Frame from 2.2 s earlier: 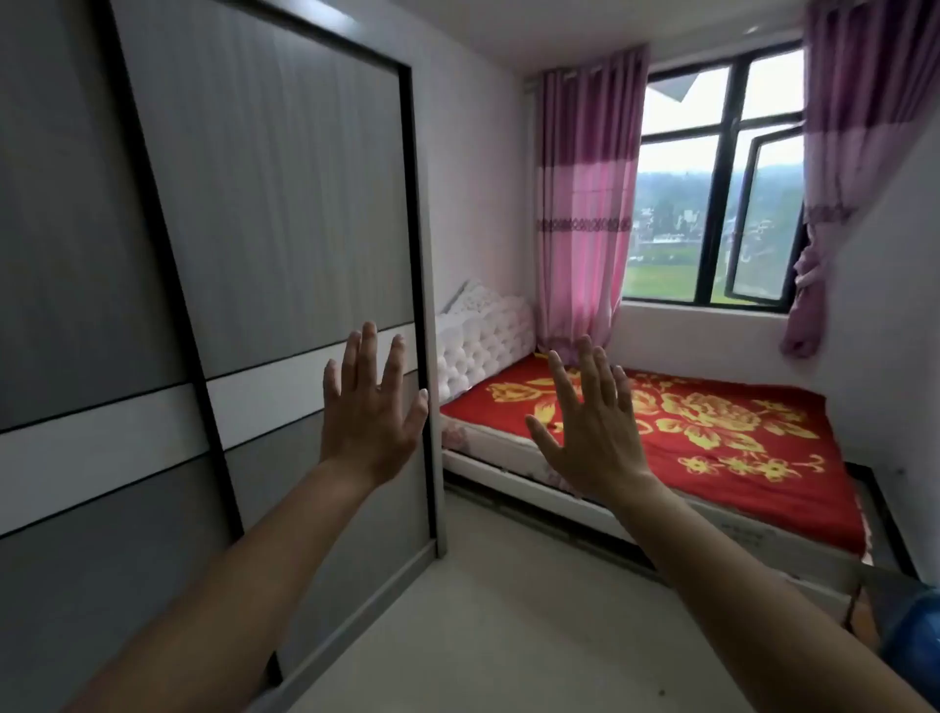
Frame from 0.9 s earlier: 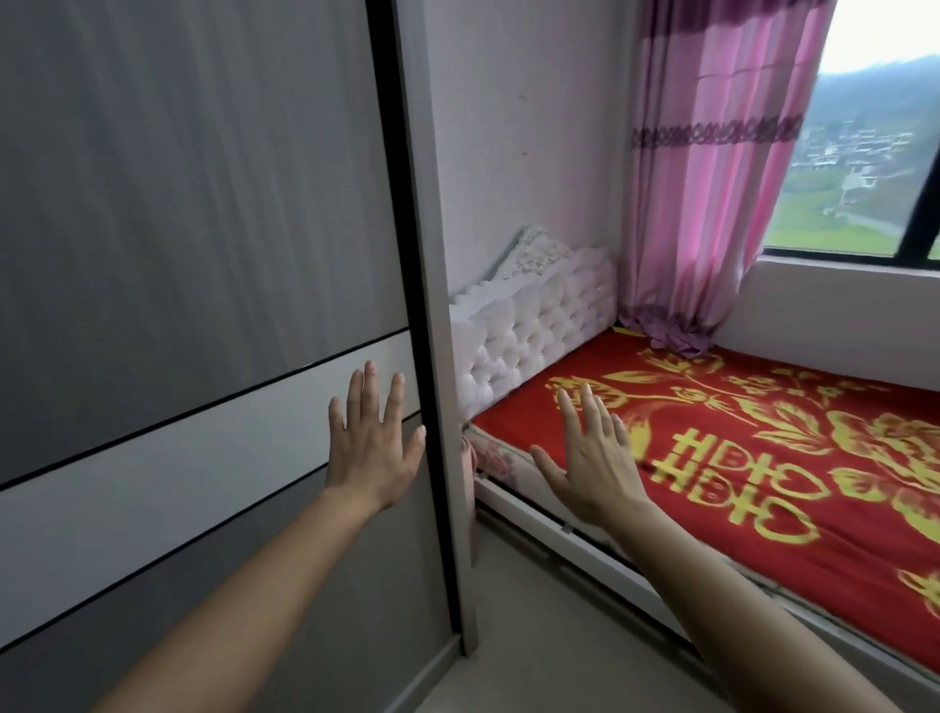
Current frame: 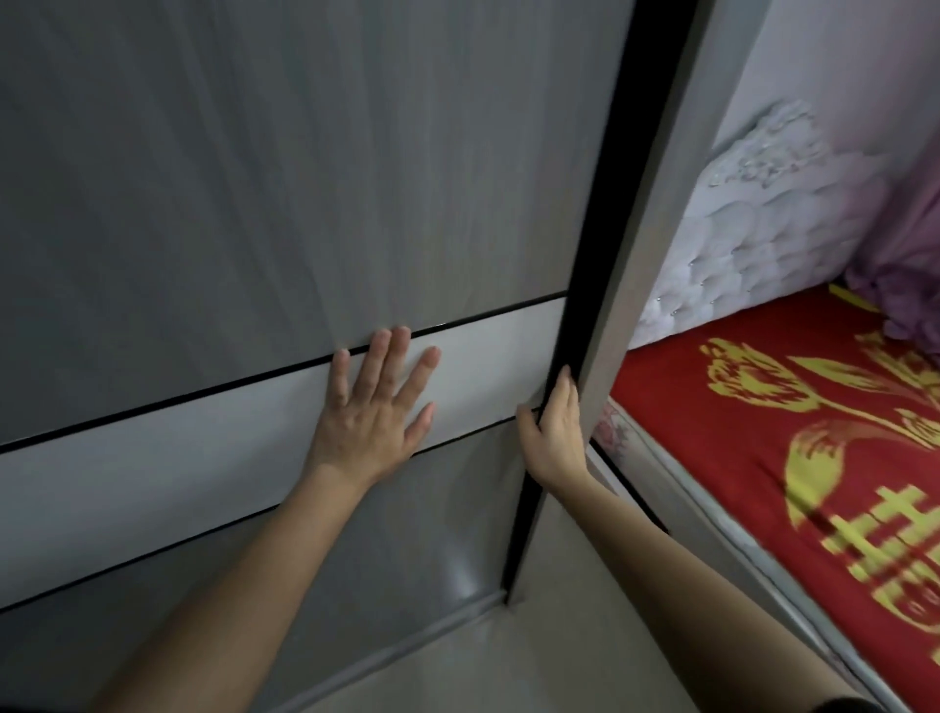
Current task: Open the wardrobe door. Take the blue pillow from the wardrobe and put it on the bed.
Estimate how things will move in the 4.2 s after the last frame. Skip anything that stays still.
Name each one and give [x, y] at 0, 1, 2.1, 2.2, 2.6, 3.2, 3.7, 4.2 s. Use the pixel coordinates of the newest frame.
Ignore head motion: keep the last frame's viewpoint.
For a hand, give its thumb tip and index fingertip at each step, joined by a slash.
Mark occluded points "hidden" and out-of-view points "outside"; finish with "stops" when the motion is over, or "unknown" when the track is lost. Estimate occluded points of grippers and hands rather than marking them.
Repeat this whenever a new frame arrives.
gray sliding wardrobe door with white stripe: [279, 375] [18, 460] outside outside outside stops
left hand: [432, 402]/[427, 346] [290, 435]/[225, 382] outside outside [79, 503]/outside [313, 475]/[296, 466] [357, 488]/[341, 470] [369, 559]/[351, 522]
right hand: [525, 406]/[567, 369] [454, 472]/[444, 398] [171, 605]/[133, 532] [159, 613]/[114, 543] [275, 529]/[269, 471] [444, 458]/[445, 425] [432, 475]/[433, 452] [409, 550]/[408, 507]

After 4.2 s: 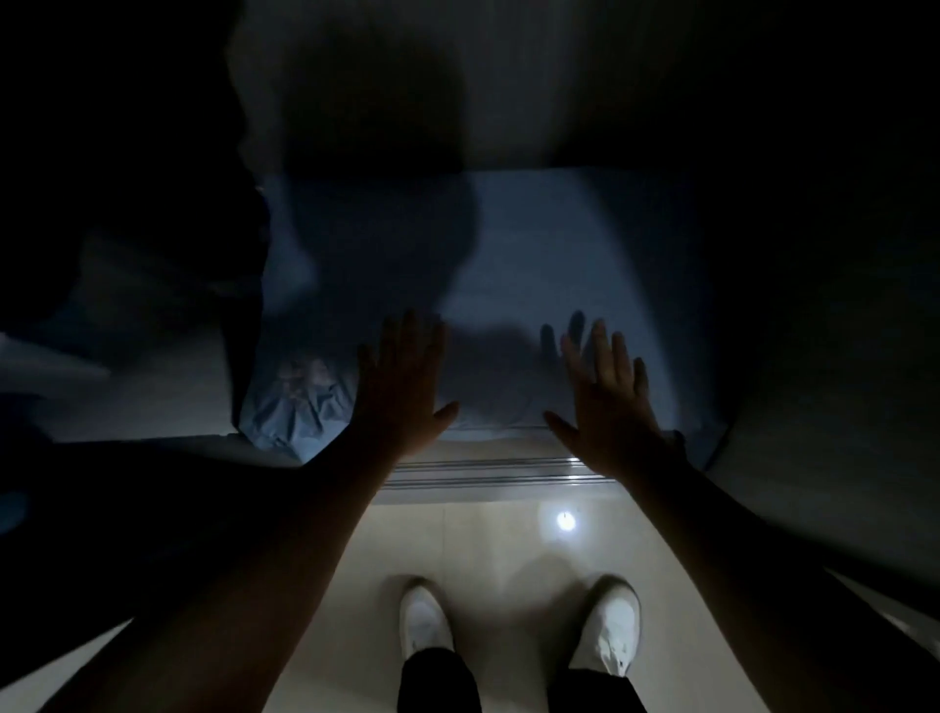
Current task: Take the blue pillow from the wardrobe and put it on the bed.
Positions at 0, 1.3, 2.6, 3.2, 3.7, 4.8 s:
blue pillow: [485, 309] [506, 350] hidden hidden hidden hidden
left hand: [459, 405]/[436, 320] [388, 347]/[399, 323] unknown
right hand: [543, 418]/[569, 331] [594, 366]/[572, 294] unknown

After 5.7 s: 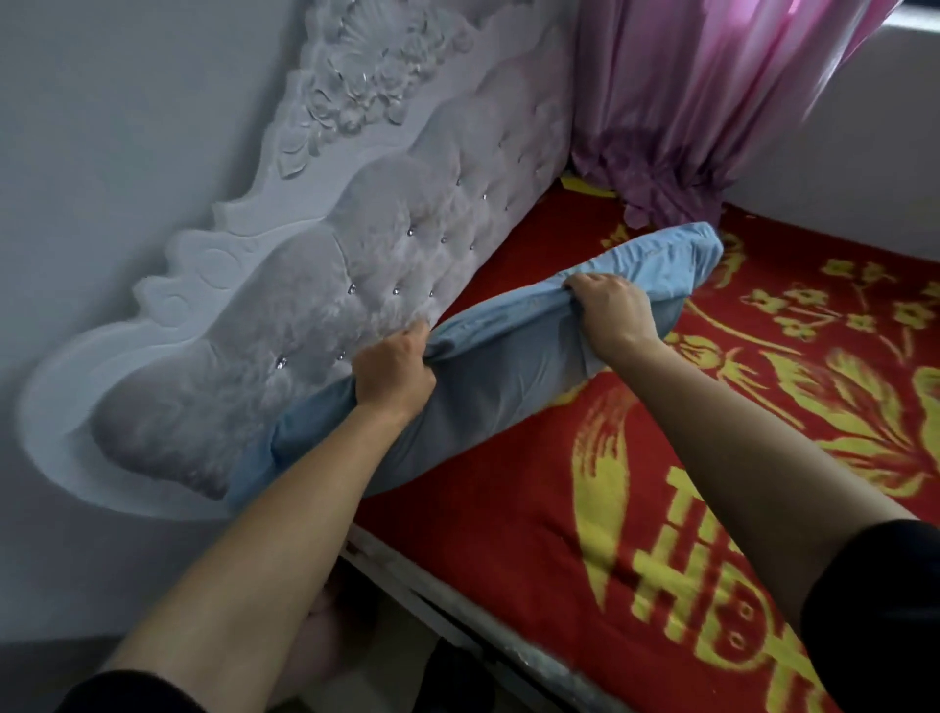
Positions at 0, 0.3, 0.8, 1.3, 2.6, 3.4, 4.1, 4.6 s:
blue pillow: [492, 368] [467, 340] [527, 433] [534, 430] [514, 329] [514, 331] [530, 327] [530, 327]
left hand: [410, 371]/[415, 353] [418, 342]/[416, 324] [501, 475]/[486, 451] [499, 431]/[462, 387] [473, 345]/[429, 334] [468, 352]/[424, 330] [480, 301]/[461, 269] [469, 471]/[412, 413]
right hand: [584, 298]/[574, 285] [555, 301]/[551, 286] [570, 462]/[590, 447] [521, 476]/[588, 499] [513, 376]/[569, 384] [506, 387]/[561, 395] [563, 318]/[597, 284] [581, 409]/[605, 327]

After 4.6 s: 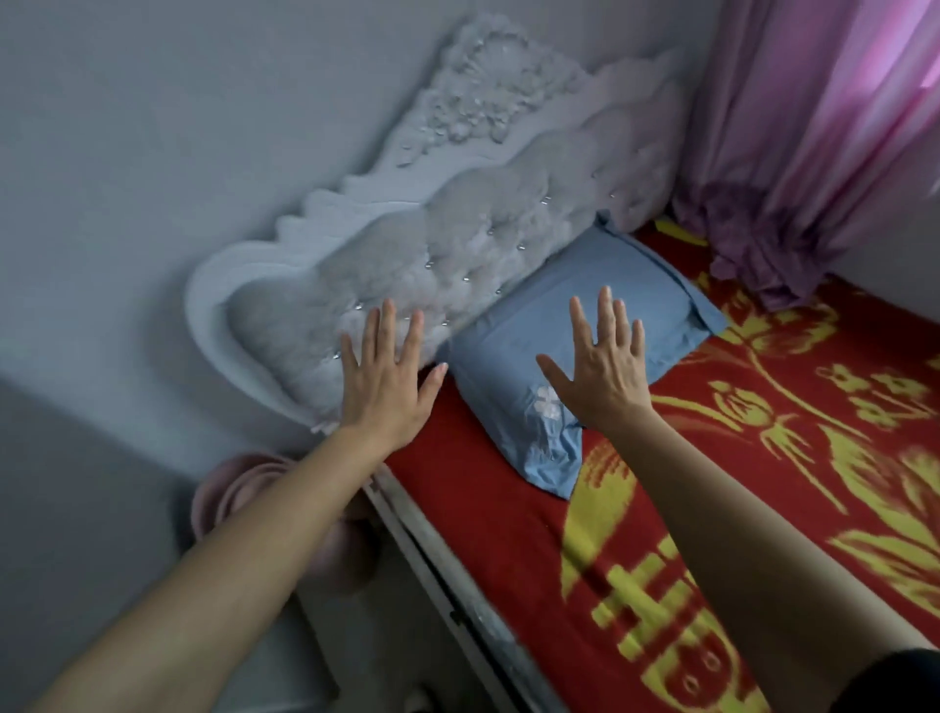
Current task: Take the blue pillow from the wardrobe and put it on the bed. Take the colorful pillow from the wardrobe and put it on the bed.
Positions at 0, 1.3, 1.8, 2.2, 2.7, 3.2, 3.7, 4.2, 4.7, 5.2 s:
colorful feather-print pillow: hidden [146, 710] [146, 710] [146, 710] [146, 710] [146, 710] [139, 706] outside outside outside
right hand: [542, 357]/[580, 300] outside outside outside outside outside outside outside/[115, 710] outside outside

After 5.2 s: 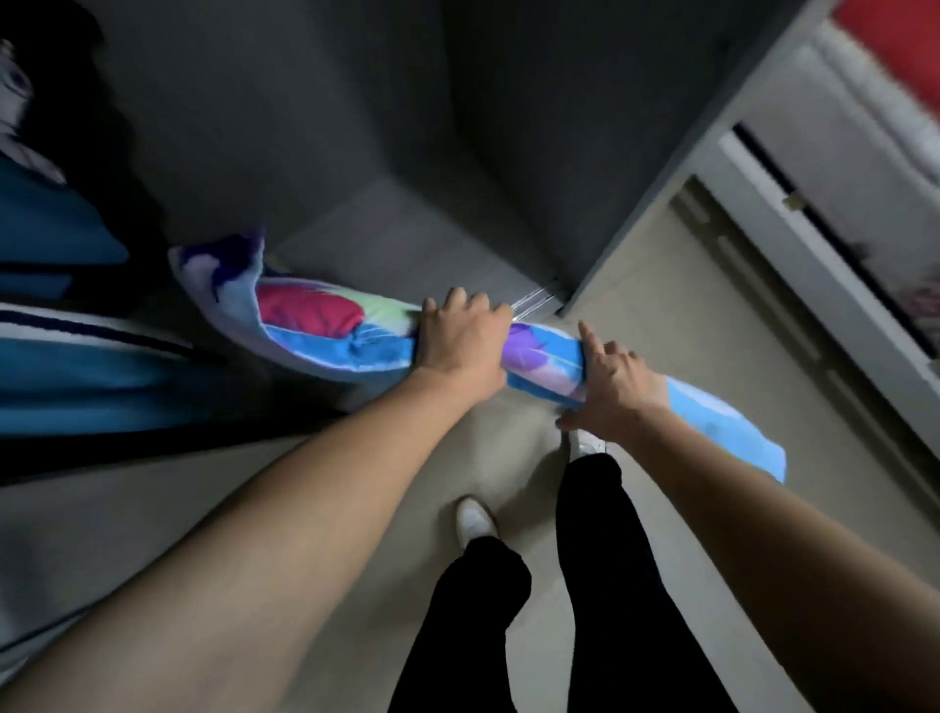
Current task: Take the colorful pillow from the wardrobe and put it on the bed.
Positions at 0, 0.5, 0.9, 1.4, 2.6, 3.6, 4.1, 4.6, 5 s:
colorful feather-print pillow: [492, 357] [842, 349] outside outside outside outside outside outside outside
left hand: [489, 360]/[496, 324] outside unknown
right hand: [556, 425]/[584, 323] outside unknown

